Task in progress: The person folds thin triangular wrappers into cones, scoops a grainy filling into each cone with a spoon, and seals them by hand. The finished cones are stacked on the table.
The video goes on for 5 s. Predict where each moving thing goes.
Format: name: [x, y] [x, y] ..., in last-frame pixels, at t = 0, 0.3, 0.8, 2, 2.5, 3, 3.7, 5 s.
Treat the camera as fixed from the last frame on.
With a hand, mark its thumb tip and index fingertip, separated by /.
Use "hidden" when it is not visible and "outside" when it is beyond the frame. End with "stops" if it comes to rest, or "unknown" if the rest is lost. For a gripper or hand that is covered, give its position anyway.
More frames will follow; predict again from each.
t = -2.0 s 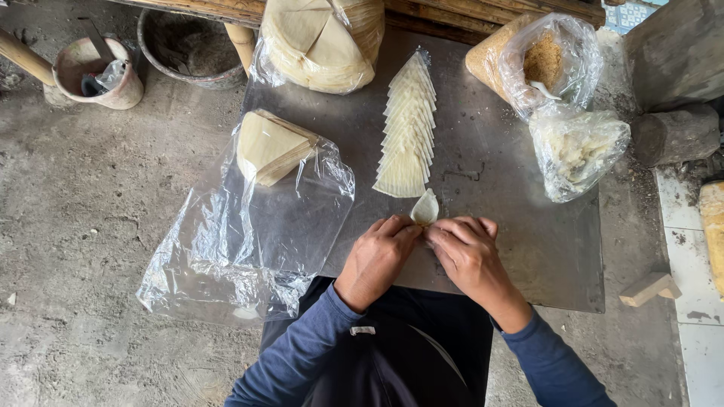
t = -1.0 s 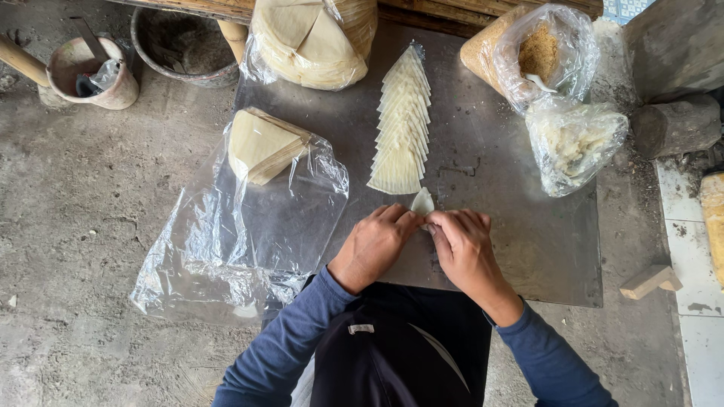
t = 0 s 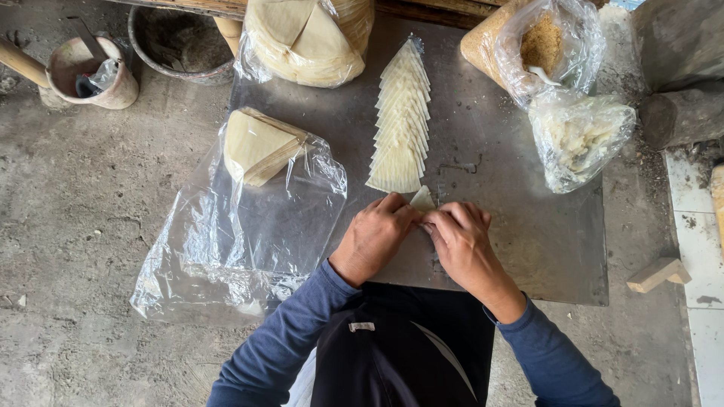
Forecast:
thin triangular pastry wrapper: [422, 203] [422, 204] [420, 202] [420, 204] [418, 204] [419, 204] [420, 219] [407, 347]
left hand: [414, 221]/[416, 212] [407, 218]/[408, 211] [409, 214]/[407, 204] [413, 210]/[411, 202] [410, 205]/[406, 199] [411, 202]/[407, 195] [413, 222]/[405, 212] [393, 207]/[386, 186]
right hand: [427, 229]/[424, 222] [419, 229]/[426, 220] [422, 225]/[423, 218] [422, 218]/[424, 211] [423, 214]/[425, 207] [427, 211]/[426, 203] [428, 231]/[427, 219] [412, 357]/[404, 332]

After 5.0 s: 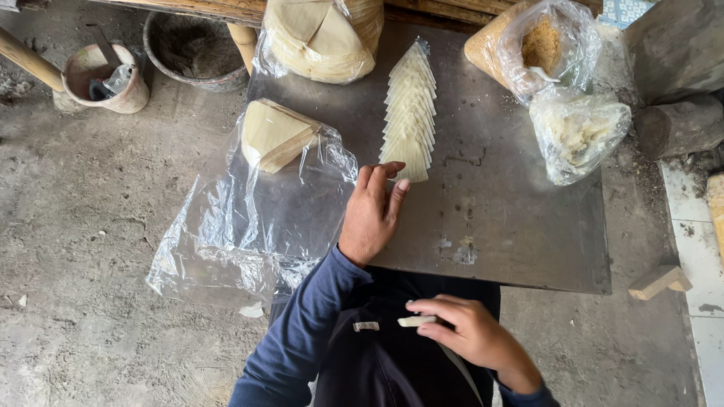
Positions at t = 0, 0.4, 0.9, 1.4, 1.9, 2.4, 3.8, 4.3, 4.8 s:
thin triangular pastry wrapper: [405, 165] [405, 165] [405, 165] [437, 137] [423, 188] [423, 204] stops
white plastic spoon: [542, 75] [542, 75] [542, 75] [542, 75] [542, 75] [542, 75] [560, 67] [454, 196] [445, 207]
left hand: [406, 183]/[399, 165] [387, 180]/[388, 163] [389, 168]/[381, 164] [396, 173]/[393, 161] [411, 191]/[409, 186] [412, 214]/[400, 190] [409, 211]/[402, 197] [401, 211]/[397, 197] [400, 209]/[397, 198]
right hand: [421, 330]/[413, 308] [404, 263]/[407, 255] [419, 208]/[421, 189] [446, 132]/[444, 131] [428, 202]/[425, 188] [501, 134]/[510, 118] [589, 80]/[585, 74] [487, 202]/[480, 196] [470, 222]/[465, 212]

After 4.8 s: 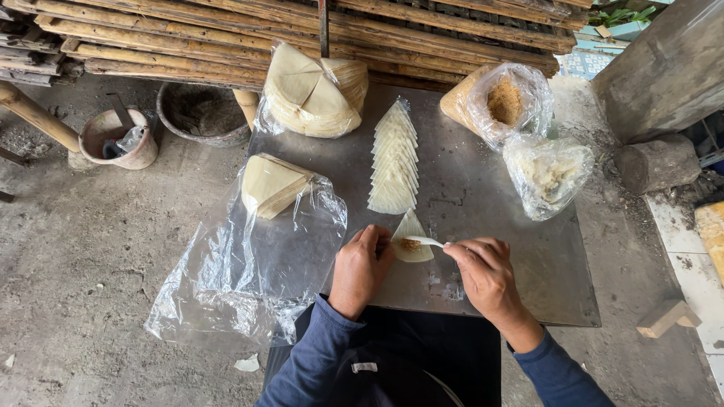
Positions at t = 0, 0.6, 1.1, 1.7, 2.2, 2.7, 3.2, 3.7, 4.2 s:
white plastic spoon: [427, 241] [426, 239] [514, 165] [497, 119] stops
left hand: [389, 245]/[384, 235] [390, 245]/[386, 235] [390, 243]/[389, 237] [397, 251]/[395, 239] stops
right hand: [454, 255]/[448, 245] [455, 252]/[451, 244] [546, 182]/[543, 175] [508, 168]/[514, 145] [430, 257]/[427, 247] [434, 245]/[416, 234] [432, 258]/[431, 248] [428, 258]/[429, 250] [427, 258]/[438, 249]

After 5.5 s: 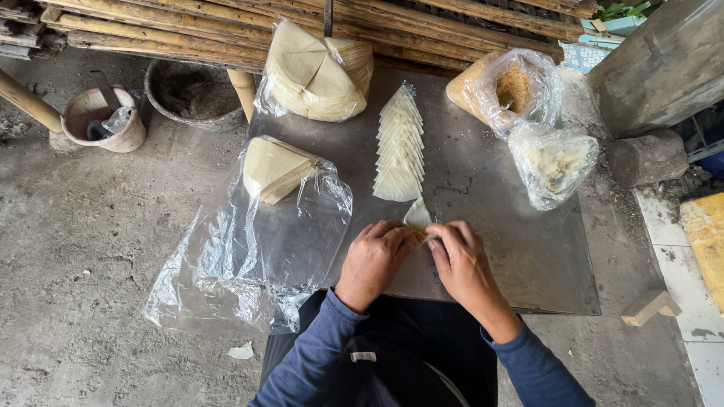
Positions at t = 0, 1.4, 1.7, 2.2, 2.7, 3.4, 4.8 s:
left hand: [410, 245]/[408, 233] [401, 247]/[412, 230] [417, 258]/[411, 232] [404, 243]/[410, 228] [417, 226]/[417, 213] [418, 241]/[417, 229] [416, 224]/[414, 219]
right hand: [432, 244]/[430, 228] [422, 258]/[422, 238] [424, 247]/[423, 235] [431, 242]/[425, 234] [433, 232]/[428, 220] [425, 242]/[424, 233] [423, 235]/[424, 224]

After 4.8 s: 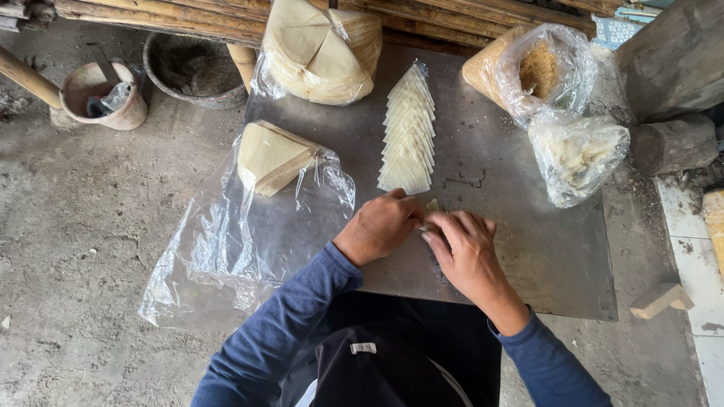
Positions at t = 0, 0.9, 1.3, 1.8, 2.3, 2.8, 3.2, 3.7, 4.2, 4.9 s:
thin triangular pastry wrapper: [431, 216] [425, 212] [423, 209] [424, 201] [428, 190] [426, 189] [427, 197] [435, 210] [403, 300] hidden
left hand: [418, 221]/[417, 216] [417, 211]/[413, 202] [417, 205]/[413, 197] [409, 206]/[421, 192] [406, 205]/[414, 181] [405, 195]/[411, 179] [419, 198]/[420, 180] [424, 202]/[424, 183] [406, 185]/[401, 172] [389, 178]/[378, 171]
right hand: [425, 234]/[427, 222] [428, 222]/[429, 214] [427, 220]/[428, 213] [422, 228]/[430, 197] [420, 211]/[441, 163] [441, 194]/[440, 184] [438, 203]/[432, 190] [448, 219]/[454, 201] [413, 306]/[414, 292] [459, 267]/[442, 261]

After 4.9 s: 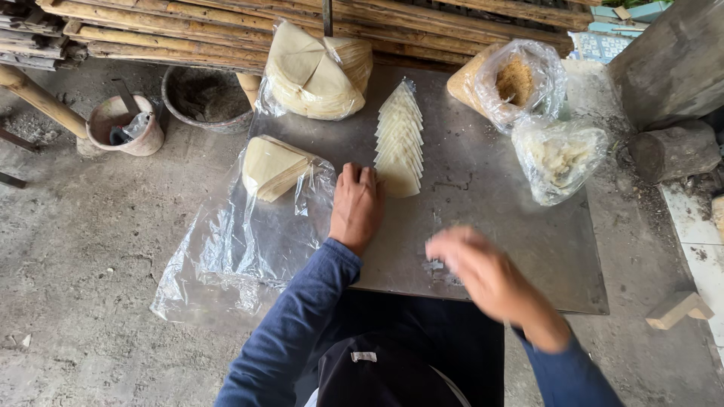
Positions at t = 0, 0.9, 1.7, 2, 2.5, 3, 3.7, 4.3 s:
thin triangular pastry wrapper: [398, 180] [396, 168] [433, 117] [421, 170] [419, 211] stops
white plastic spoon: [510, 99] [510, 99] [510, 99] [510, 99] [510, 99] [506, 103] [516, 99] [527, 94]
left hand: [381, 182]/[370, 176] [387, 178]/[377, 175] [385, 186]/[380, 180] [389, 188]/[388, 180] [405, 212]/[396, 194] [406, 225]/[401, 206] [406, 224]/[397, 210] [403, 222]/[394, 210]
right hand: [447, 261]/[430, 255] [394, 206]/[398, 179] [446, 109]/[445, 108] [437, 185]/[432, 178] [434, 208]/[439, 189] [496, 109]/[503, 96] [533, 103]/[530, 101] [551, 102]/[547, 99]

